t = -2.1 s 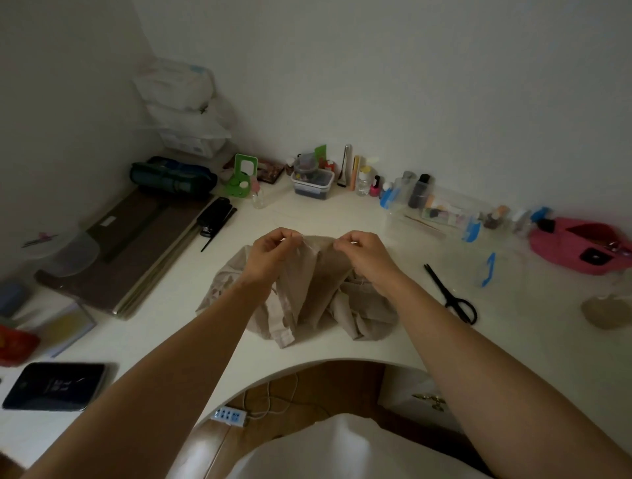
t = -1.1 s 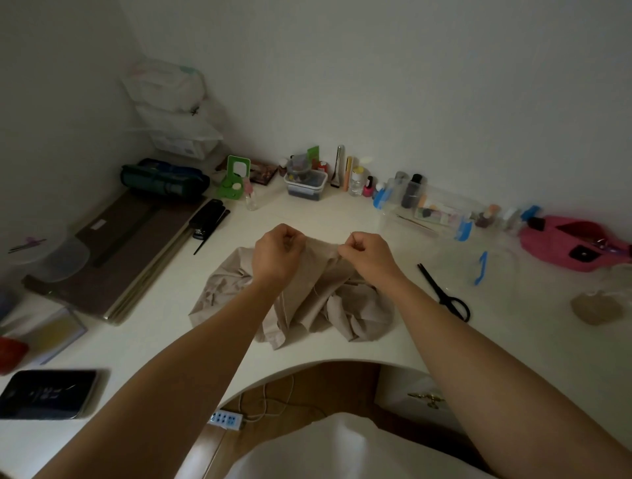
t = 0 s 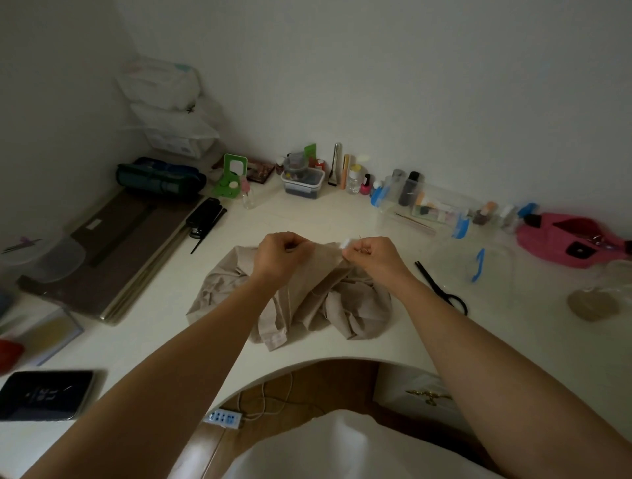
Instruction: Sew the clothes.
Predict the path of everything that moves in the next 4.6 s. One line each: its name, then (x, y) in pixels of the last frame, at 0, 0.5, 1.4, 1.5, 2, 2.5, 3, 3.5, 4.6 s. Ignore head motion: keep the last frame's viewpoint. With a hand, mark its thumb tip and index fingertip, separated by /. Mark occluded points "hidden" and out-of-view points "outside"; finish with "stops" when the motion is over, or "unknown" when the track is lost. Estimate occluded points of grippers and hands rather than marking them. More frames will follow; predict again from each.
sewing needle with white thread: hidden hidden hidden hidden (348, 246) (345, 247) (325, 244) (319, 242) (319, 251)
left hand: (309, 241)/(311, 243) (312, 258)/(308, 246) (307, 239)/(307, 237) (312, 238)/(311, 240) (319, 251)/(316, 251) (323, 252)/(323, 254) (316, 249)/(318, 250) (314, 250)/(317, 251) (312, 249)/(313, 250)
right hand: (343, 252)/(342, 254) (329, 248)/(328, 248) (331, 245)/(332, 248) (332, 245)/(332, 249) (330, 246)/(330, 249) (332, 245)/(327, 246) (335, 244)/(328, 245) (337, 248)/(323, 245) (331, 253)/(319, 253)

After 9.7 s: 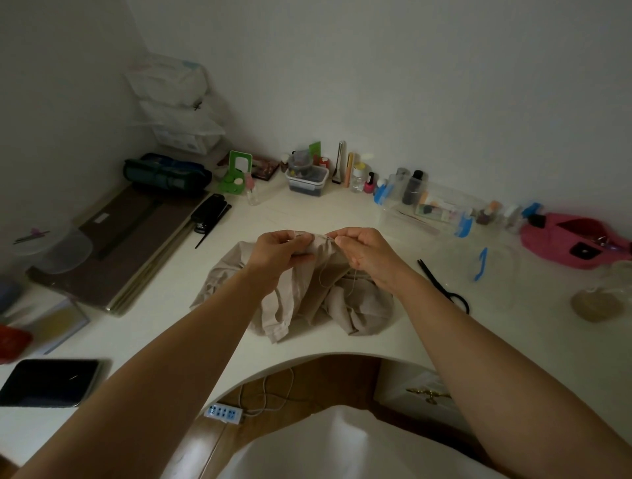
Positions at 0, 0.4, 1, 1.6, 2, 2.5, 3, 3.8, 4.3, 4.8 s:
sewing needle with white thread: (324, 236) (325, 238) (323, 237) (323, 233) (324, 234) (323, 236) (314, 234) (384, 203) (312, 230) (358, 224)
left hand: (310, 237)/(311, 242) (314, 239)/(315, 240) (310, 236)/(312, 239) (311, 236)/(320, 241) (317, 238)/(324, 242) (316, 237)/(322, 242) (316, 235)/(318, 246) (301, 226)/(304, 233) (308, 231)/(308, 236) (295, 230)/(296, 236)
right hand: (338, 238)/(323, 238) (338, 238)/(325, 239) (337, 236)/(321, 236) (335, 236)/(320, 236) (331, 238)/(323, 240) (332, 233)/(322, 225) (316, 232)/(316, 229) (387, 201)/(387, 202) (312, 228)/(315, 230) (360, 223)/(358, 226)

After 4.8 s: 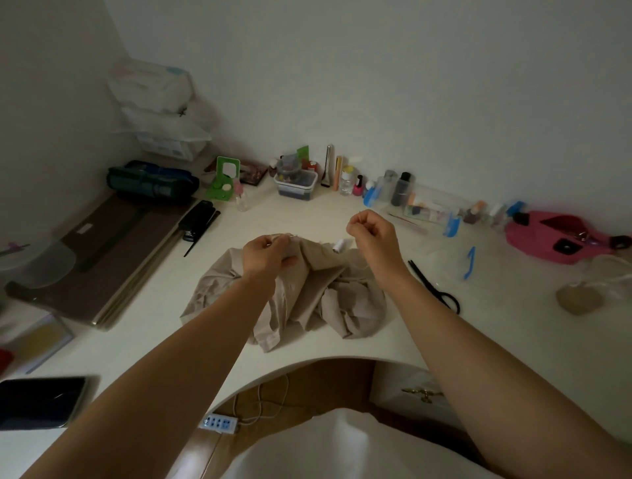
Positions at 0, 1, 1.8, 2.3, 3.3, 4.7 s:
sewing needle with white thread: (349, 228) hidden (327, 235) (326, 233) (309, 235) (308, 235)
left hand: (286, 236)/(287, 241) (285, 238)/(285, 244) (299, 239)/(299, 240) (300, 234)/(300, 235) (298, 232)/(297, 235) (293, 231)/(298, 238)
right hand: (351, 227)/(349, 230) (308, 240)/(306, 243) (308, 236)/(308, 236) (327, 227)/(319, 220) (317, 238)/(310, 236) (317, 237)/(304, 235)

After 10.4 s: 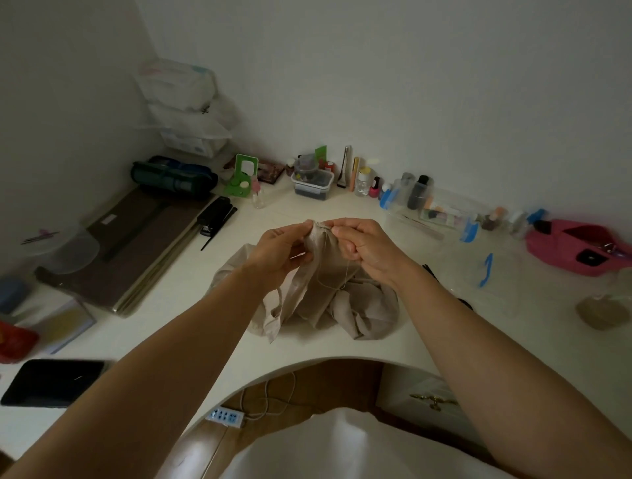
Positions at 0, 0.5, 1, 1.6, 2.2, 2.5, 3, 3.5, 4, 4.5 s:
sewing needle with white thread: (324, 226) (326, 225) (330, 225) (314, 230) (322, 227) (325, 225) (323, 229) (352, 242) (360, 236) (348, 236)
left hand: (311, 224)/(318, 230) (317, 226)/(326, 232) (313, 228)/(322, 231) (316, 228)/(319, 237) (293, 227)/(298, 237) (298, 226)/(301, 233) (296, 229)/(298, 236) (286, 230)/(286, 233) (293, 230)/(296, 234) (286, 234)/(290, 238)
right hand: (334, 232)/(320, 227) (334, 233)/(322, 232) (331, 228)/(323, 224) (312, 226)/(311, 226) (409, 199)/(406, 199) (319, 224)/(319, 223) (316, 225)/(317, 228) (359, 235)/(356, 240) (364, 230)/(352, 225) (315, 238)/(314, 242)

